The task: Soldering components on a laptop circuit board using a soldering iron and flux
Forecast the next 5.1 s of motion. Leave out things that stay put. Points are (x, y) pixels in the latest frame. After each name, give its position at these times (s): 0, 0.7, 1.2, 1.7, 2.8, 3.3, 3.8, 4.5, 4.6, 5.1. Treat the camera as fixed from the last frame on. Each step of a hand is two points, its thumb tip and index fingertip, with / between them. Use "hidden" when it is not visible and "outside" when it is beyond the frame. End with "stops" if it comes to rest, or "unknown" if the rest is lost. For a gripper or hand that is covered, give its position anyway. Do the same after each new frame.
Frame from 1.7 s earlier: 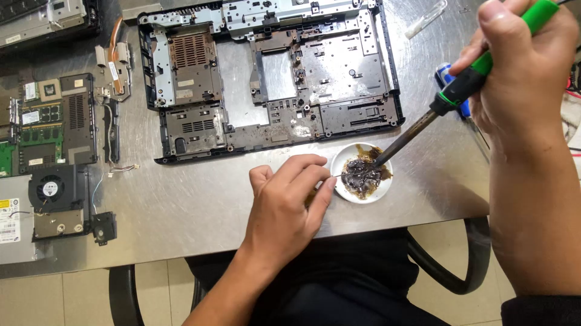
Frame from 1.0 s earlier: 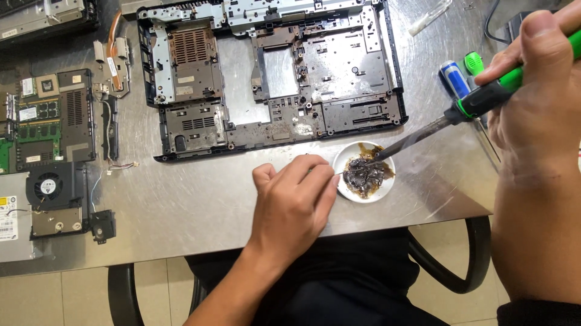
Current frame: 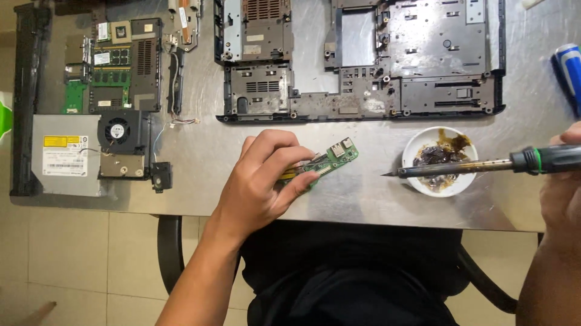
green and black soldering iron: (553, 136) (474, 140) (480, 139) (477, 140) (471, 141) (468, 142) (460, 139) (451, 155) (451, 150) (462, 140)
left hand: (319, 178)/(310, 155) (308, 157)/(307, 156) (311, 158)/(308, 160) (316, 155)/(311, 157) stops

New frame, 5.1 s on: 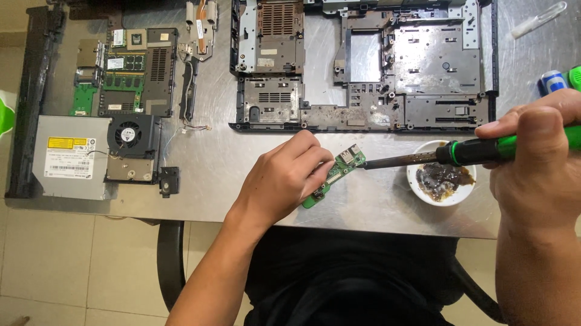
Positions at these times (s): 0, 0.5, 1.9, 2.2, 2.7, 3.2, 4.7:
green and black soldering iron: (465, 152) (462, 136) (464, 149) (469, 150) (469, 150) (470, 150) (532, 151)
right hand: (545, 107)/(502, 136) (525, 69)/(517, 93) (552, 98)/(515, 127) (560, 91)/(517, 130) (560, 98)/(517, 131) (562, 97)/(522, 130) outside

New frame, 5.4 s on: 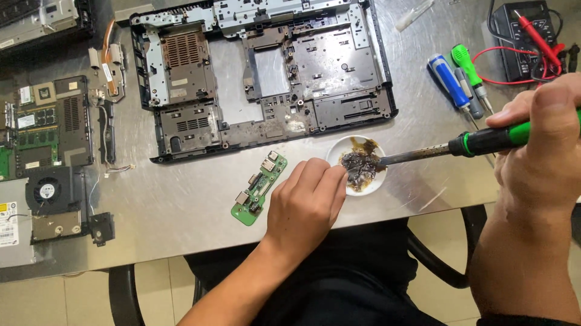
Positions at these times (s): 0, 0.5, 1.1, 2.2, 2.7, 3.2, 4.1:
green and black soldering iron: (477, 143) (473, 146) (469, 155) (463, 178) (495, 154) (415, 130) (376, 138)
left hand: (341, 171)/(338, 178) (343, 174)/(338, 181) (341, 177)/(336, 188) (337, 182)/(339, 190) (336, 186)/(332, 182) (238, 172)/(236, 174) (243, 176)/(239, 178)
right hand: (553, 86)/(529, 107) (541, 87)/(523, 111) (537, 108)/(515, 127) (523, 161)/(478, 175) (566, 134)/(534, 143) (469, 97)/(452, 105) (426, 79)/(406, 116)

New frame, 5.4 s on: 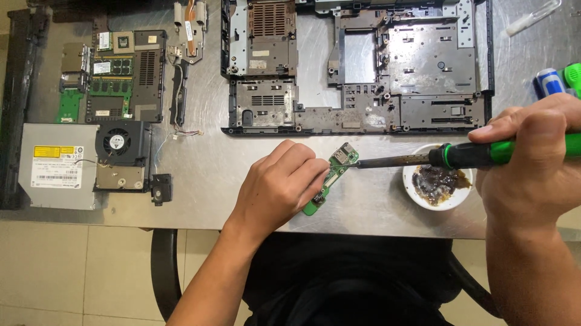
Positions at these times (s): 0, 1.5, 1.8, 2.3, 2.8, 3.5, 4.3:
green and black soldering iron: (461, 156) (451, 157) (443, 157) (444, 165) (451, 161) (454, 160) (497, 157)
left hand: (322, 164)/(319, 168) (322, 162)/(318, 168) (322, 159)/(317, 167) (321, 159)/(317, 166) (321, 162)/(317, 168) (319, 162)/(315, 168) (270, 171)/(265, 162)
right hand: (552, 109)/(512, 135) (528, 110)/(505, 134) (494, 108)/(480, 138) (499, 121)/(482, 148) (514, 110)/(492, 143) (525, 111)/(489, 145) outside/(544, 146)

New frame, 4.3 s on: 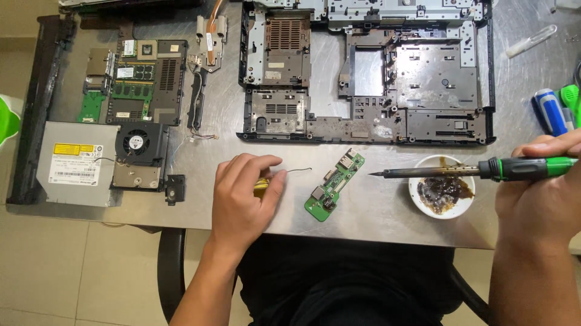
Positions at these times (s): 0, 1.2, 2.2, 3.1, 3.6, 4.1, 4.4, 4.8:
green and black soldering iron: (499, 168) (519, 184) (546, 158) (501, 153) (502, 152) (506, 148) (511, 141) (512, 128)
small green USB circuit board: (334, 185) (359, 180) (377, 187) (378, 180) (380, 181) (384, 183) (387, 188) (389, 193)
left hand: (284, 173)/(279, 165) (343, 205)/(352, 173) (377, 185)/(359, 142) (385, 184)/(358, 149) (387, 186)/(359, 151) (390, 190)/(366, 153) (393, 195)/(376, 156) (393, 200)/(386, 160)
right hand: outside/(544, 159) outside/(567, 177) outside (536, 122)/(529, 134) (535, 121)/(528, 133) (544, 114)/(538, 128) (554, 96)/(545, 116) (572, 65)/(564, 89)

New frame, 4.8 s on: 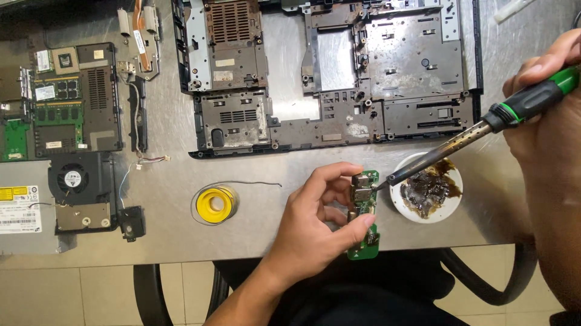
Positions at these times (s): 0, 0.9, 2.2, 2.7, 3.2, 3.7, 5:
green and black soldering iron: (501, 116) (499, 114) (519, 152) (524, 155) (520, 156) (518, 158) (511, 160)
left hand: (370, 219)/(359, 172) (370, 217)/(353, 169) (377, 212)/(347, 164) (372, 210)/(341, 162) stops
right hand: (572, 36)/(562, 66) (576, 32)/(540, 76) (565, 125)/(556, 136) (575, 122)/(568, 140) (572, 123)/(564, 138) (571, 124)/(560, 139) (562, 130)/(556, 145)

